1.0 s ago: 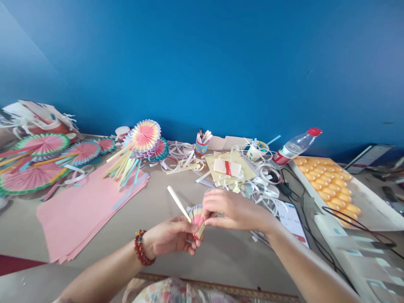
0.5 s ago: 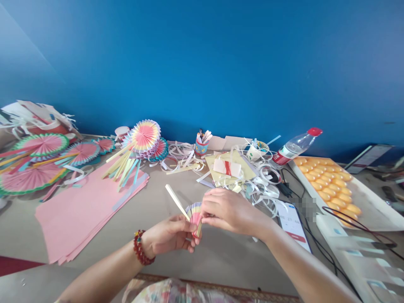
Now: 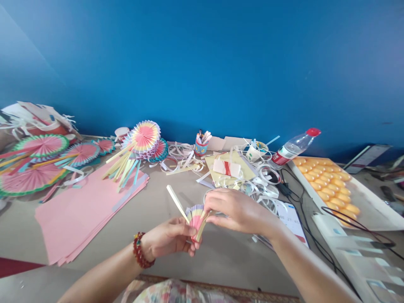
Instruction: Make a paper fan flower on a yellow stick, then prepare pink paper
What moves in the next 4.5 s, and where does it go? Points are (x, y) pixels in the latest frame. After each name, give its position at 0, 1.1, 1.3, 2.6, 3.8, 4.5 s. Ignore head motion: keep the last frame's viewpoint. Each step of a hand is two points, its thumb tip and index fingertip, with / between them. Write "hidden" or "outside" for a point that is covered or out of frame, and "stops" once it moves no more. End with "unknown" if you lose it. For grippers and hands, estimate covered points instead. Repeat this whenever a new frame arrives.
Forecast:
pink pleated paper fan with yellow handle: (196, 219) (194, 223) (194, 222) (196, 245) (192, 215) (190, 216)
yellow paper stick: (201, 227) (198, 228) (199, 224) (199, 252) (202, 215) (199, 221)
left hand: (196, 232)/(199, 238) (189, 229)/(192, 241) (187, 224)/(189, 239) (193, 256)/(194, 260) (189, 219)/(192, 217) (184, 217)/(191, 206)
right hand: (209, 218)/(210, 217) (208, 218)/(206, 216) (209, 213)/(205, 214) (207, 248)/(188, 232) (201, 226)/(197, 209) (201, 234)/(194, 207)

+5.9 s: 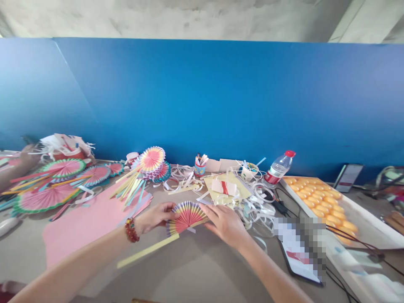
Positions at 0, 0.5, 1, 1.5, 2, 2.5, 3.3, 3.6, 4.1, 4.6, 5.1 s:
pink pleated paper fan with yellow handle: (186, 217) (166, 221) (176, 236) (185, 240) (193, 236) (192, 230) stops
yellow paper stick: (199, 223) (176, 199) (200, 240) (202, 240) hidden hidden (195, 241) (195, 241) (196, 243) stops
left hand: (180, 216)/(180, 214) (164, 225)/(165, 219) (164, 238)/(164, 221) (180, 239)/(184, 232) (191, 237)/(192, 237) (187, 233)/(190, 234) (189, 235)/(192, 236) stops
right hand: (208, 222)/(200, 205) (188, 250)/(187, 232) (198, 245)/(194, 238) (200, 243)/(195, 237) (203, 240)/(199, 241) (202, 237)/(196, 237) (199, 236)/(197, 239) (200, 235)/(198, 241) (201, 237)/(199, 243) (200, 242)/(201, 247) (202, 242)/(199, 242)

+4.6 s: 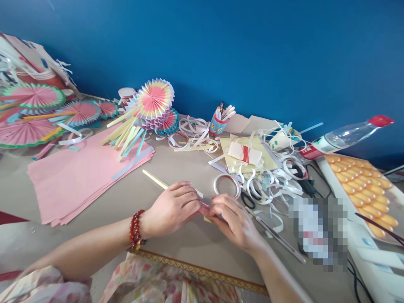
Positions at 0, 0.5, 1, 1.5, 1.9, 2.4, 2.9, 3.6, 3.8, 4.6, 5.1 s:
pink pleated paper fan with yellow handle: (203, 207) (203, 206) (203, 206) (204, 206) (204, 206) (203, 206) (200, 193) (184, 184) stops
yellow paper stick: (208, 219) (208, 218) (207, 217) (208, 218) (210, 221) (214, 222) (242, 230) (217, 217) (213, 217) (210, 225) (211, 232)
left hand: (200, 209)/(202, 209) (200, 208)/(202, 208) (198, 206)/(203, 207) (197, 205)/(203, 205) (197, 205)/(203, 205) (196, 204)/(202, 203) (192, 194)/(200, 191) (207, 209)/(203, 212) (203, 206)/(198, 211) (208, 221)/(204, 231) (207, 229)/(199, 238)
right hand: (212, 215)/(212, 220) (214, 216)/(211, 216) (212, 214)/(209, 216) (217, 217)/(209, 218) (220, 220)/(210, 221) (226, 220)/(218, 225) (234, 209)/(233, 208) (219, 219)/(208, 211) (217, 220)/(213, 197) (224, 232)/(209, 221) (221, 231)/(222, 239)

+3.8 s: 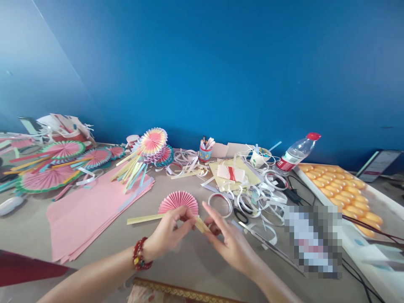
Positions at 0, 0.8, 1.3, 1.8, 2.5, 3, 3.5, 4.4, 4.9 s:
yellow paper stick: (203, 226) (201, 233) (205, 243) (208, 248) (212, 256) (215, 248) (204, 239) (203, 228) (203, 228)
white tape roll: (220, 205) (220, 205) (220, 205) (220, 205) (220, 205) (217, 205) (216, 217) (211, 194) (203, 185)
left hand: (195, 219)/(192, 226) (199, 230)/(198, 242) (200, 239)/(196, 253) (196, 257)/(203, 240) (197, 251)/(194, 253) (195, 246)/(193, 250) (196, 245)/(195, 248) (212, 207)/(210, 212) (210, 202)/(208, 202)
right hand: (208, 231)/(202, 210) (214, 240)/(202, 233) (214, 242)/(216, 251) (213, 249)/(216, 259) (218, 237)/(217, 241) (223, 215)/(220, 217) (220, 232)/(221, 238) (222, 207)/(221, 199) (220, 194)/(221, 196)

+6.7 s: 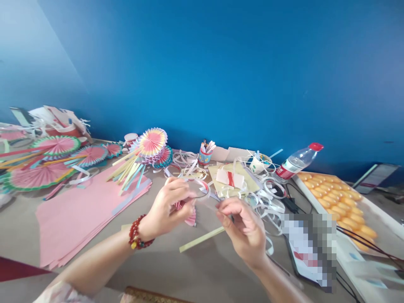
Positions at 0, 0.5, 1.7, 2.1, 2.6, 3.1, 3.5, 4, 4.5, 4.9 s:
pink pleated paper fan with yellow handle: (184, 212) (184, 212) (181, 206) (184, 205) (182, 206) (176, 207) (175, 207) (180, 208) (181, 205) (173, 207)
white tape roll: (196, 190) (185, 194) (174, 181) stops
short strip of white tape: (207, 205) (195, 204) (188, 182) (188, 184) (195, 206) (183, 219) (180, 216) (185, 199) (189, 183) (176, 184)
left hand: (192, 198)/(195, 204) (177, 193)/(180, 201) (181, 215)/(185, 206) (182, 211)/(184, 212) (181, 212)/(189, 214) (175, 221)/(186, 211) (174, 220)/(185, 210) (169, 215)/(185, 208) (173, 213)/(172, 206) (168, 219)/(173, 199)
right hand: (221, 212)/(222, 217) (210, 210)/(212, 215) (194, 211)/(189, 188) (195, 209)/(189, 190) (204, 209)/(204, 212) (190, 217)/(191, 218) (186, 213)/(188, 215) (188, 214)/(189, 215) (185, 224)/(190, 189) (187, 215)/(179, 190)

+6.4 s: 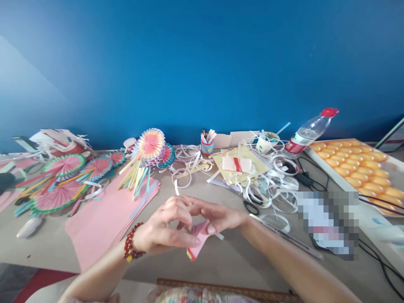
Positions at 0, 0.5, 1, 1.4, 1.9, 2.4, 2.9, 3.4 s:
pink pleated paper fan with yellow handle: (198, 238) (196, 213) (192, 211) (192, 205) (193, 207) stops
short strip of white tape: (177, 189) (198, 163) (202, 164) (211, 209) (195, 210) stops
left hand: (189, 239)/(196, 247) (187, 226)/(193, 204) (191, 217)/(196, 210) (192, 209)/(197, 203) (193, 214)/(198, 204) stops
right hand: (210, 236)/(179, 199) (205, 219)/(201, 172) (200, 217)/(204, 173) (222, 202)/(226, 207) (205, 207)/(213, 215) stops

